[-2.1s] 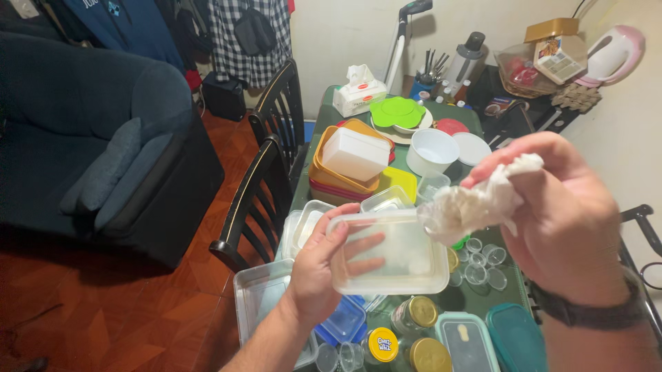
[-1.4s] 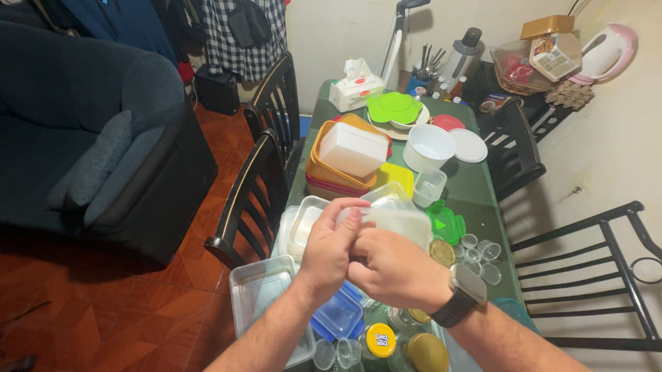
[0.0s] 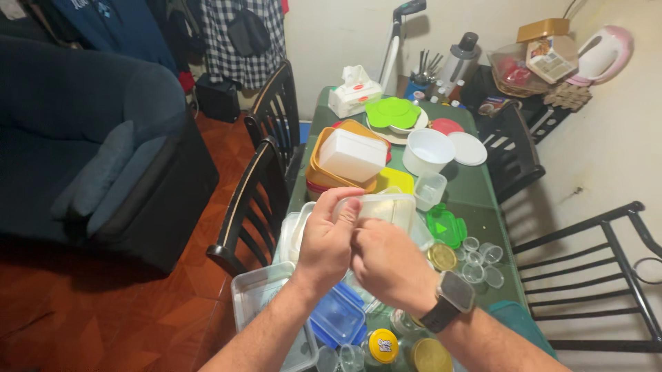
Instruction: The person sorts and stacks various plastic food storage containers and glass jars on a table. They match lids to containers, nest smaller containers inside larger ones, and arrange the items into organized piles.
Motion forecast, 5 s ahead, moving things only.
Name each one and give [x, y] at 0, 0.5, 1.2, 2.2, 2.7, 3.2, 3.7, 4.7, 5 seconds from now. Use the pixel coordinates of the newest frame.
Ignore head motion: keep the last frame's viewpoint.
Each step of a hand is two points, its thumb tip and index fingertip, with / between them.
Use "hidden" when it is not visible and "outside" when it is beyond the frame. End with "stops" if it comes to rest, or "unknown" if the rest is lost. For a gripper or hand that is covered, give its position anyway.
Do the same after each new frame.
small translucent plastic container: [385, 212] [392, 221] [338, 300] [328, 313] stops
crumpled white tissue: [363, 269] [358, 269] [343, 219] [279, 158] [288, 134] hidden hidden hidden hidden
teal snap lid: [517, 318] [517, 318] [517, 318] [517, 318] [517, 318] [517, 318] [504, 326] [494, 279] [474, 274]
small rectangular glass container: hidden hidden hidden hidden hidden [534, 353] [508, 335] [502, 288] [478, 283]
left hand: [353, 202]/[361, 193] [354, 204]/[366, 201] [331, 272]/[332, 271] [275, 158]/[271, 158] [284, 116]/[280, 112] [355, 259]/[356, 253] [442, 311]/[439, 306] [466, 268]/[443, 260] [418, 255]/[428, 248]
right hand: [349, 256]/[354, 254] [362, 254]/[356, 264] [345, 215]/[340, 219] [328, 226]/[329, 219] [387, 284]/[386, 273] [533, 281]/[533, 269] [505, 315]/[517, 304] [520, 249]/[504, 230] [502, 240]/[485, 219]

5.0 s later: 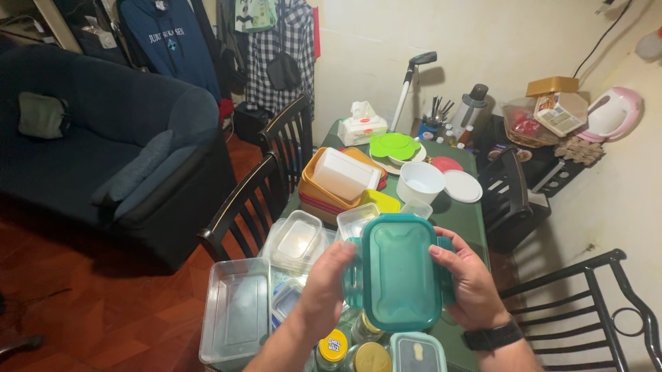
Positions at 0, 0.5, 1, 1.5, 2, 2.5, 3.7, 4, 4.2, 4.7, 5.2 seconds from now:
teal snap lid: [400, 273] [359, 291] [369, 316] [434, 305] [418, 240] [357, 232] [306, 249] [299, 249] [305, 246] stops
small rectangular glass container: [396, 277] [339, 260] [352, 290] [310, 258] [248, 248] [272, 273] [303, 254] stops
mint-rimmed clear snap lid: [418, 355] [418, 355] [418, 355] [418, 355] [418, 355] [418, 355] [418, 355] [418, 355] [418, 355] [418, 355] outside
left hand: [349, 246]/[364, 245] [332, 280]/[359, 250] [357, 313]/[346, 257] [272, 263]/[315, 241] [216, 249]/[231, 237] [248, 255]/[255, 256] [234, 270]/[228, 259] [223, 294]/[210, 279] [223, 293]/[212, 280] [339, 284]/[337, 266] [435, 327]/[431, 313]
right hand: [436, 248]/[428, 230] [396, 266]/[392, 214] [405, 299]/[409, 273] [463, 320]/[460, 303] [431, 251]/[420, 224] [355, 242]/[349, 219] [295, 283]/[293, 269] [294, 285]/[293, 270] [301, 279]/[300, 262] [439, 284]/[443, 270] [439, 362]/[446, 356]

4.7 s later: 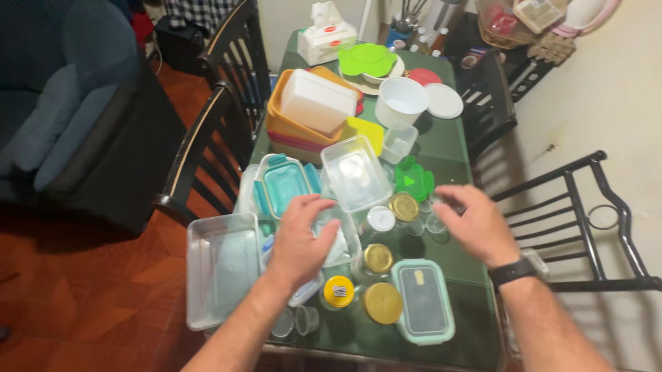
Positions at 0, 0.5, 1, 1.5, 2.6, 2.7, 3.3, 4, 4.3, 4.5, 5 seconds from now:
mint-rimmed clear snap lid: [422, 300] [428, 294] [461, 272] [473, 272] [585, 223] [596, 238] [641, 253] [503, 279] [492, 288] [493, 286] [528, 288]
large rectangular glass container: [420, 305] [425, 299] [455, 280] [458, 281] [520, 220] [524, 229] [471, 217] [444, 201] [456, 207] [456, 218] [448, 279]
left hand: [334, 226]/[329, 207] [438, 252]/[432, 238] [474, 266]/[445, 246] [455, 256]/[433, 260] [492, 208]/[485, 188] [494, 216]/[468, 185] [439, 207]/[423, 173] [360, 183]/[419, 180] [377, 188]/[421, 184] [409, 201]/[415, 195] [436, 233]/[412, 213]
right hand: [438, 209]/[440, 193] [430, 274]/[435, 266] [452, 245]/[447, 252] [466, 247]/[448, 255] [535, 156]/[492, 152] [547, 143]/[497, 146] [564, 123]/[558, 151] [471, 270]/[497, 277] [452, 323]/[471, 320] [452, 310]/[471, 312] [450, 264]/[442, 268]

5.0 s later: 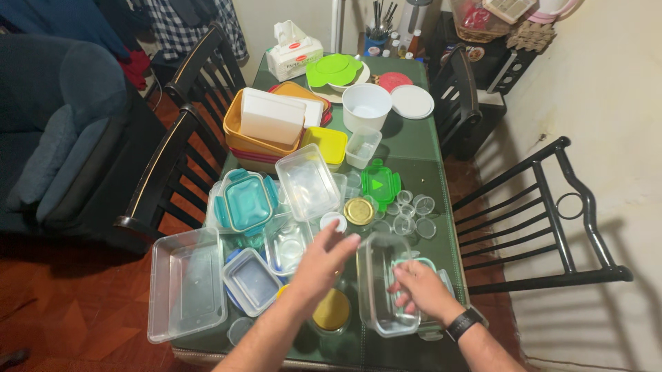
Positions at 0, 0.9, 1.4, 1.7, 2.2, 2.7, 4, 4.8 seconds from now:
large rectangular glass container: [389, 284] [382, 297] [390, 288] [377, 283] stops
yellow Cheez Whiz jar lid: [282, 292] [282, 292] [282, 292] [282, 292] [296, 302] [265, 254] [314, 183] [415, 259]
short glass jar: [295, 308] [295, 308] [295, 308] [295, 308] [296, 313] [279, 265] [381, 174] [436, 233]
left hand: [354, 240]/[343, 221] [322, 289]/[314, 267] [327, 300]/[319, 273] [285, 294]/[288, 266] [291, 317]/[298, 294] [270, 272]/[272, 235] [302, 142]/[330, 163] [416, 260]/[411, 253]
right hand: [398, 269]/[393, 273] [396, 282]/[404, 276] [406, 275]/[413, 271] [392, 272]/[401, 270] [377, 257]/[387, 235] [330, 245]/[332, 211] [358, 201]/[370, 164] [422, 248]/[435, 226]

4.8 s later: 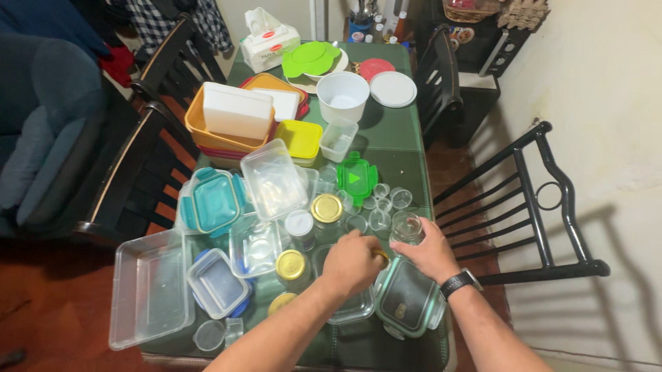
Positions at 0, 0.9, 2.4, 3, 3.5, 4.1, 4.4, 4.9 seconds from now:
short glass jar: [407, 230] [398, 227] hidden hidden hidden [369, 238] stops
small gold jar lid: [291, 265] [291, 265] [288, 241] [275, 197] [266, 209] [273, 289] [275, 292] [278, 298]
tall glass jar: [295, 277] [295, 277] [297, 251] [299, 216] [304, 211] [301, 245] [295, 259] [297, 259]
left hand: [382, 260]/[378, 252] [382, 265]/[379, 262] [293, 256]/[279, 239] [297, 195]/[278, 201] [252, 187]/[283, 201] [269, 287]/[269, 282] [277, 298]/[278, 293] [275, 292]/[273, 289]
right hand: [392, 245]/[407, 222] [389, 239]/[400, 215] [331, 256]/[333, 213] [284, 252]/[296, 194] [286, 246]/[311, 182] [297, 237]/[302, 213] [289, 270]/[298, 232] [293, 269]/[304, 235]

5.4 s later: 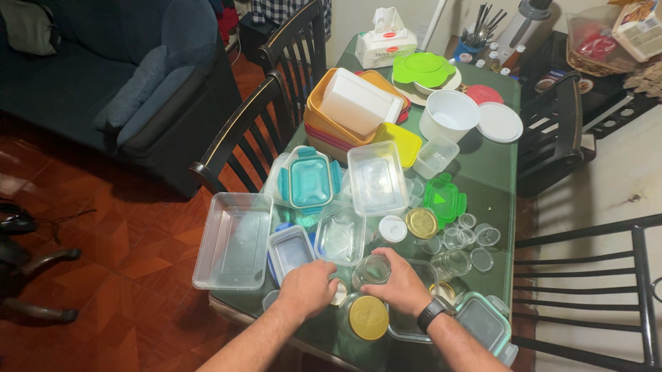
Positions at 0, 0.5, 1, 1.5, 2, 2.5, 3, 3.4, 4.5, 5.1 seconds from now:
white jar lid: [392, 228] [392, 228] [396, 230] [416, 213] [416, 209] [349, 199] [325, 266] [337, 283] hidden hidden
slim glass jar with purple label: [388, 241] [391, 241] [395, 241] [432, 241] [425, 233] [444, 230] [396, 231] [383, 233] stops
glass jar with patterned gold lid: [420, 225] [420, 225] [420, 225] [420, 225] [420, 225] [420, 225] [420, 225] [420, 225] [413, 222] [446, 213]
left hand: [336, 283]/[330, 276] [386, 249]/[379, 224] [398, 250]/[391, 223] [428, 235]/[407, 198] [441, 214]/[413, 208] [346, 174]/[359, 195] [324, 270]/[322, 257] [334, 282]/[329, 280] [335, 277]/[328, 277] [387, 256]/[385, 230]
right hand: [362, 290]/[372, 253] [383, 294]/[384, 254] [417, 303]/[417, 274] [415, 263]/[436, 203] [400, 250]/[415, 215] [425, 221]/[432, 198] [383, 242]/[400, 211] [377, 246]/[388, 212] [401, 246]/[410, 212] [434, 221]/[454, 183]

